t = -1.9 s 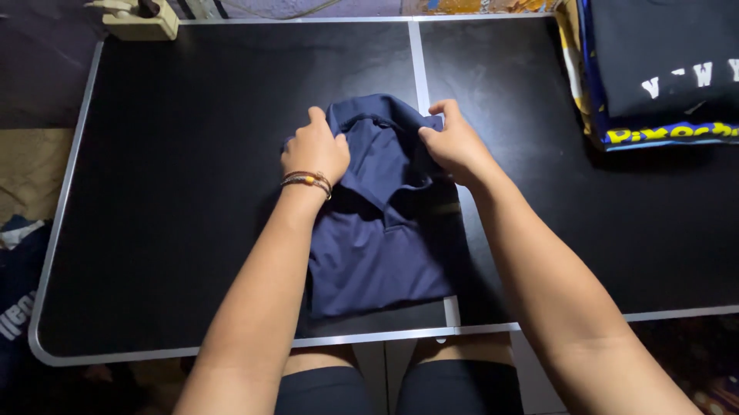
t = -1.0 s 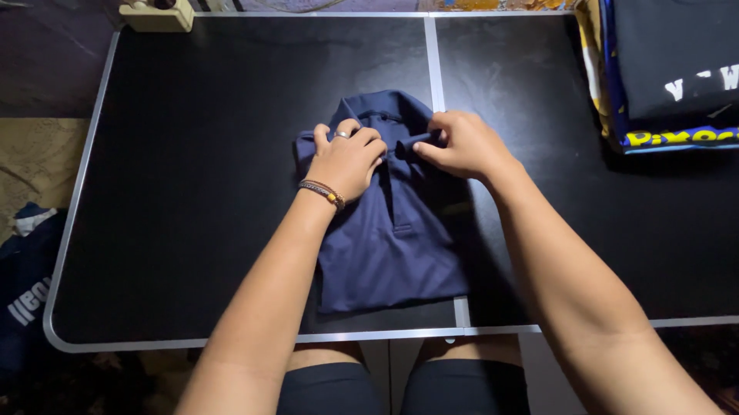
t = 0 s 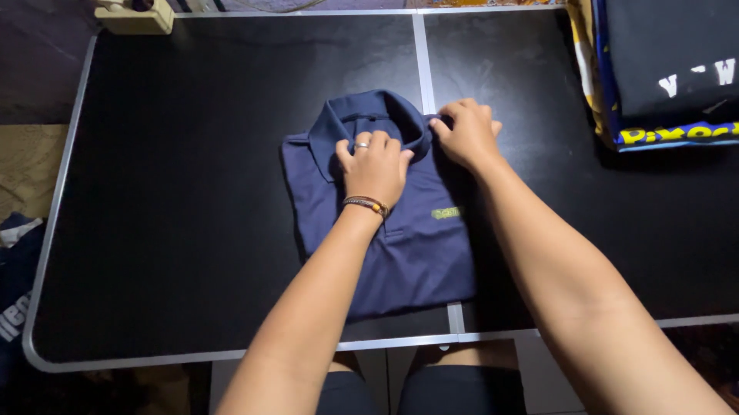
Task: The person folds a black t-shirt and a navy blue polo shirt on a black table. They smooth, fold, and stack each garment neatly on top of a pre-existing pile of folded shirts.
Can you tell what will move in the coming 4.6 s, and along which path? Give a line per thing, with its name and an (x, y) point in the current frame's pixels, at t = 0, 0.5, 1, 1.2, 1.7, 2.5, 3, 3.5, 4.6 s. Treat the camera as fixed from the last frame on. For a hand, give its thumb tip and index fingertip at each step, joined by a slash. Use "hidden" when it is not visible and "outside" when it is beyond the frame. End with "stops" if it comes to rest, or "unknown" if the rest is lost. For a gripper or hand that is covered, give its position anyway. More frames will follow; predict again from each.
left hand: (410, 155)/(394, 151) (358, 148)/(351, 123) (395, 153)/(390, 155) (389, 154)/(383, 157) (358, 151)/(335, 112) (367, 174)/(368, 167) (370, 162)/(362, 164) (327, 213)/(299, 187) (338, 275)/(309, 239)
right hand: (433, 124)/(439, 116) (412, 144)/(399, 122) (417, 138)/(406, 125) (418, 114)/(411, 112) (390, 125)/(411, 85) (394, 182)/(373, 158) (389, 162)/(389, 156) (386, 163)/(391, 134) (421, 257)/(437, 215)

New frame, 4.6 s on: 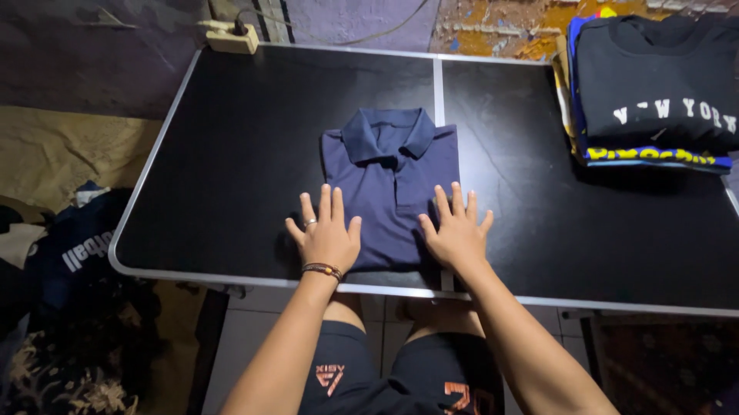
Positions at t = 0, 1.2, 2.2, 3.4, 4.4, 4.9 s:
navy blue polo shirt: (388, 190) (388, 190) (393, 185) (413, 142) outside (670, 66)
left hand: (356, 220)/(337, 193) (373, 150)/(352, 126) (342, 180)/(333, 181) (408, 158)/(405, 143) outside (615, 65)/(577, 73)
right hand: (422, 217)/(437, 191) (414, 172)/(424, 149) (439, 176)/(456, 177) (419, 145)/(420, 119) outside outside/(738, 58)

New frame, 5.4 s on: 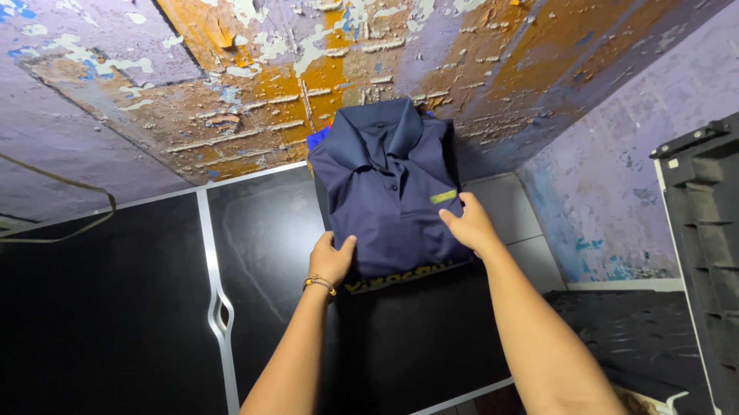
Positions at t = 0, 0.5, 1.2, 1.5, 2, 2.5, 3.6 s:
left hand: (355, 237)/(345, 239) (326, 172)/(324, 181) (323, 146)/(309, 132) (337, 143)/(325, 141) (366, 236)/(346, 211) (366, 267)/(353, 241) (254, 344)/(248, 318)
right hand: (439, 210)/(459, 196) (412, 148)/(425, 160) (428, 119)/(428, 106) (434, 122)/(437, 111) (446, 182)/(465, 164) (445, 209)/(463, 186) (357, 285)/(359, 266)

